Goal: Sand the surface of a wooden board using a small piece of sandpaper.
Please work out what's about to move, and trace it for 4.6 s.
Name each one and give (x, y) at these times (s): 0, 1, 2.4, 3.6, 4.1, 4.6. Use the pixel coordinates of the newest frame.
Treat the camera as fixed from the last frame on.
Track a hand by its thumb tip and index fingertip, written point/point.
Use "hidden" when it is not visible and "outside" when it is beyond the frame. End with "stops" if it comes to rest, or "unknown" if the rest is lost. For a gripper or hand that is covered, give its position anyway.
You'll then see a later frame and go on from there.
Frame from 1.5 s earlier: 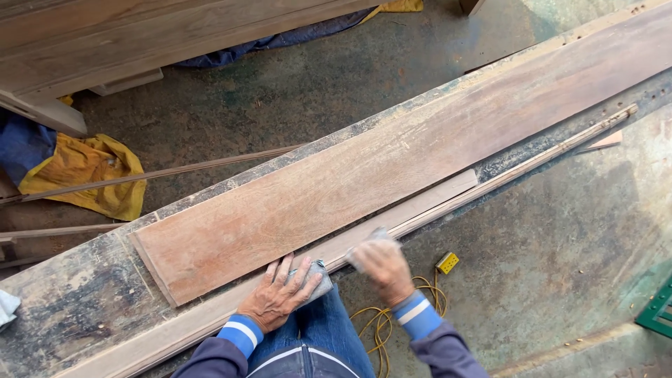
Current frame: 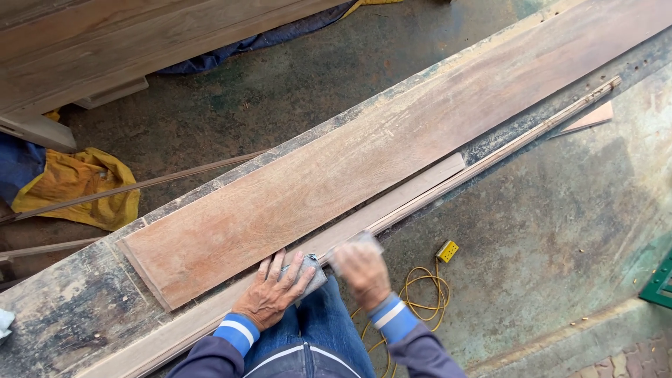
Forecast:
small grey sandpaper piece: (359, 247) (354, 259) (373, 249) (365, 239) (394, 218) (427, 198)
right hand: (341, 260)/(333, 249) (341, 262)/(336, 245) (352, 252)/(347, 244) (353, 250)/(337, 245) (370, 231)/(362, 222) (413, 199)/(406, 192)

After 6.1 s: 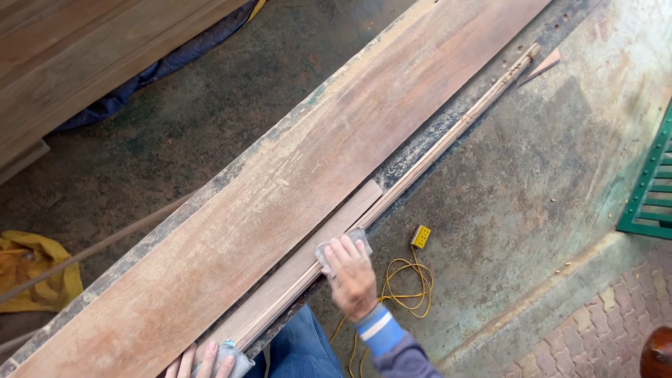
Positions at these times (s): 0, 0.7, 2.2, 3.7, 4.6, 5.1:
small grey sandpaper piece: (343, 249) (375, 213) (298, 312) (218, 368) (232, 329) (242, 330)
folded blue-grey sanding pad: (231, 361) (230, 361) (231, 370) outside stops
bundle of long thin wooden strips: (267, 318) (264, 320) (260, 331) outside (189, 374) outside
left hand: (232, 361)/(231, 352) outside/(232, 357) outside/(234, 362) outside outside outside
right hand: (328, 258)/(328, 241) (358, 228)/(352, 217) (293, 312)/(282, 309) outside/(205, 368) (238, 348)/(208, 351) (244, 342)/(222, 337)

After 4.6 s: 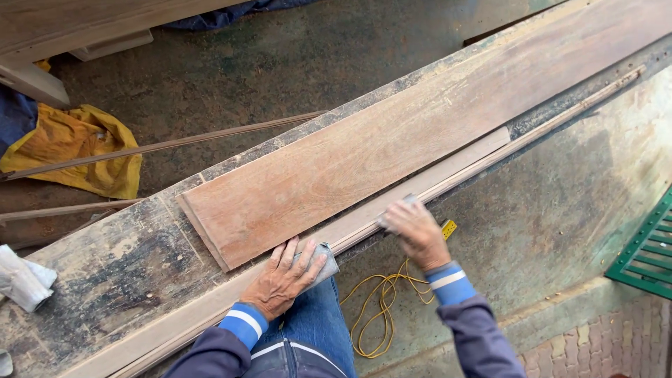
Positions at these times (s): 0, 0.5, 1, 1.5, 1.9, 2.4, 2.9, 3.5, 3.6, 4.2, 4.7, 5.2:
small grey sandpaper piece: (399, 211) (406, 214) (370, 236) (366, 240) (381, 227) (380, 229) (404, 211) (393, 222) (372, 233) (382, 225) (394, 214) (446, 182)
right hand: (394, 229)/(376, 223) (399, 226)/(388, 216) (363, 254)/(352, 245) (367, 251)/(356, 239) (378, 242)/(367, 230) (379, 240)/(369, 230) (406, 225)/(386, 217) (380, 229)/(374, 216) (372, 242)/(363, 229) (363, 222)/(370, 216) (389, 211)/(392, 216) (437, 183)/(439, 195)

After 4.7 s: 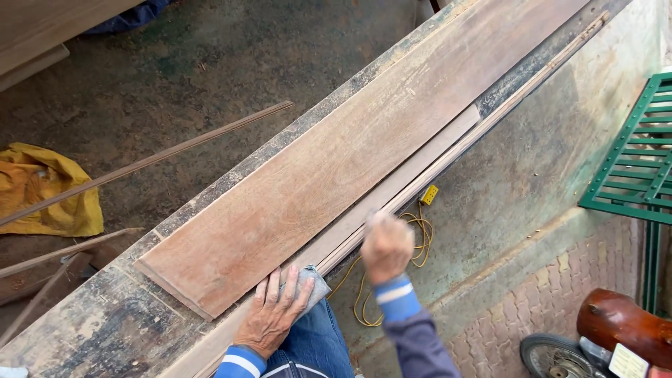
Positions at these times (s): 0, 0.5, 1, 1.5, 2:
small grey sandpaper piece: (378, 222) (426, 176) (436, 186) (426, 203) (414, 234)
folded blue-grey sanding pad: (310, 288) (310, 294) (313, 293) (312, 300) (292, 306)
left hand: (295, 306)/(310, 279) (297, 310)/(309, 284) (299, 309)/(315, 283) (298, 309)/(307, 289) (271, 317)/(298, 298)
right hand: (373, 220)/(376, 224) (418, 179)/(421, 191) (427, 188)/(433, 186) (426, 207)/(427, 199) (421, 235)/(418, 230)

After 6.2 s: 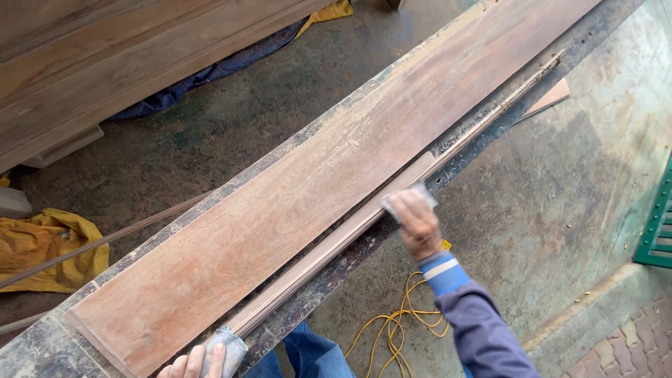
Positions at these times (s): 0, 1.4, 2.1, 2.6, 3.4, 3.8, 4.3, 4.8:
small grey sandpaper piece: (410, 200) (402, 217) (380, 233) (425, 212) (380, 228) (394, 213) (403, 200) (351, 253)
right hand: (393, 214)/(380, 205) (402, 235)/(387, 213) (383, 240)/(369, 230) (418, 233)/(401, 217) (372, 238)/(364, 227) (388, 219)/(380, 211) (384, 216)/(378, 206) (352, 250)/(342, 241)

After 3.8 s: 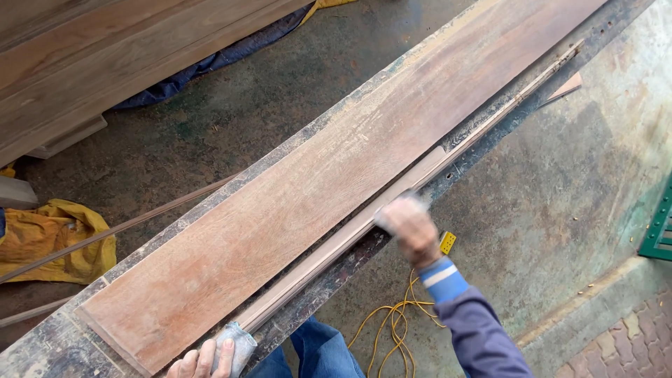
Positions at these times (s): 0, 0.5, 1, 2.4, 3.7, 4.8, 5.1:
small grey sandpaper piece: (399, 210) (409, 197) (355, 251) (370, 218) (357, 232) (309, 259) (378, 206)
right hand: (393, 216)/(385, 208) (389, 213)/(383, 203) (357, 248)/(347, 239) (360, 228)/(354, 217) (336, 251)/(333, 235) (305, 266)/(295, 254) (360, 220)/(351, 205)

